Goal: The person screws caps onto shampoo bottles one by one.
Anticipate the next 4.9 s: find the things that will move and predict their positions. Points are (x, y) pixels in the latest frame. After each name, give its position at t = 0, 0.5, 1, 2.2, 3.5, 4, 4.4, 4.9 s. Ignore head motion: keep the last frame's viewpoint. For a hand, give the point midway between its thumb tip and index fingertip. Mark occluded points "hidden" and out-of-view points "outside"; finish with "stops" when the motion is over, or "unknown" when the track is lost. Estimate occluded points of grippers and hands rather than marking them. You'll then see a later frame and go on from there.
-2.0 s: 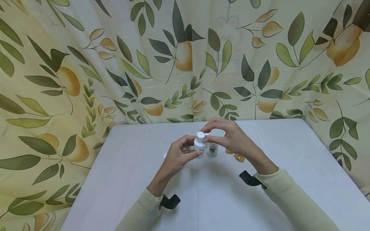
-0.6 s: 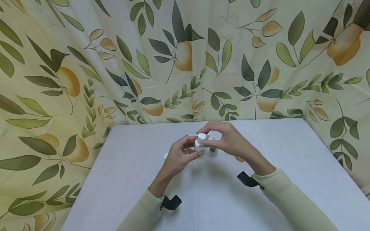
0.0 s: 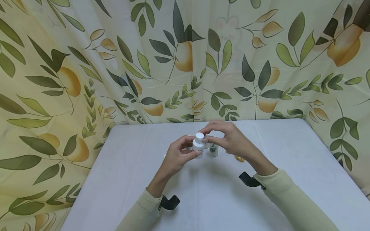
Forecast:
right hand: (208, 138) (207, 138) (207, 140) (208, 137) (205, 135) (205, 136) (203, 140) (199, 143)

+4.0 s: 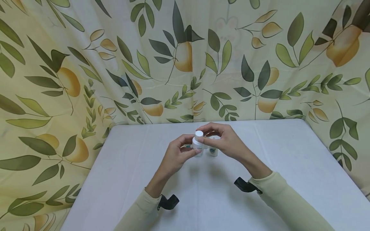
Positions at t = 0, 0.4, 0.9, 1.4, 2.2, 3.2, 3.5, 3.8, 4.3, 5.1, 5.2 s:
small white bottle: (198, 146) (197, 148) (194, 150) (189, 153) (184, 155) (181, 160) (181, 162) stops
round white cap: (199, 135) (198, 137) (194, 141) (189, 145) (184, 148) (180, 153) (180, 154) stops
left hand: (206, 144) (205, 146) (202, 148) (197, 150) (192, 153) (188, 157) (187, 158) (189, 159) (189, 160) (188, 153) (187, 149)
right hand: (205, 137) (203, 140) (199, 143) (194, 147) (189, 149) (186, 153) (186, 154) (187, 155) (187, 156) (193, 154) (197, 153)

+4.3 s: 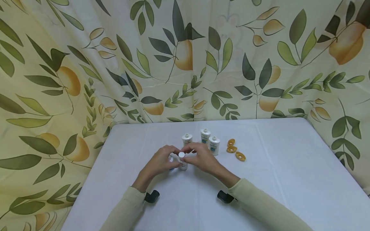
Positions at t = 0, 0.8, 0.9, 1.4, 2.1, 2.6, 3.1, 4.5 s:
left hand: (189, 159) (189, 152) (188, 149) (187, 141) (191, 137) (194, 137) (195, 140) (190, 135)
right hand: (187, 155) (193, 154) (197, 152) (214, 146) (235, 141) (243, 145) (245, 152) (246, 153)

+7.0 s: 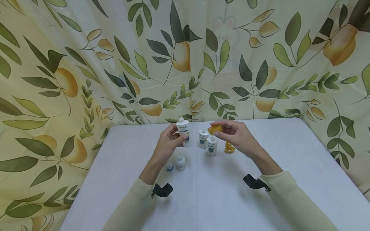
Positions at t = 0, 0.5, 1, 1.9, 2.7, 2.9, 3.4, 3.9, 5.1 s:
white oval shampoo bottle: (183, 132) (189, 135) (195, 140) (200, 144) stops
yellow oval cap: (216, 129) (214, 126) (211, 126) (202, 130) stops
left hand: (193, 130) (198, 135) (202, 140) (207, 145) stops
right hand: (219, 129) (217, 125) (216, 126) (208, 131) (209, 132) (210, 133) (209, 133) (207, 134) (210, 132)

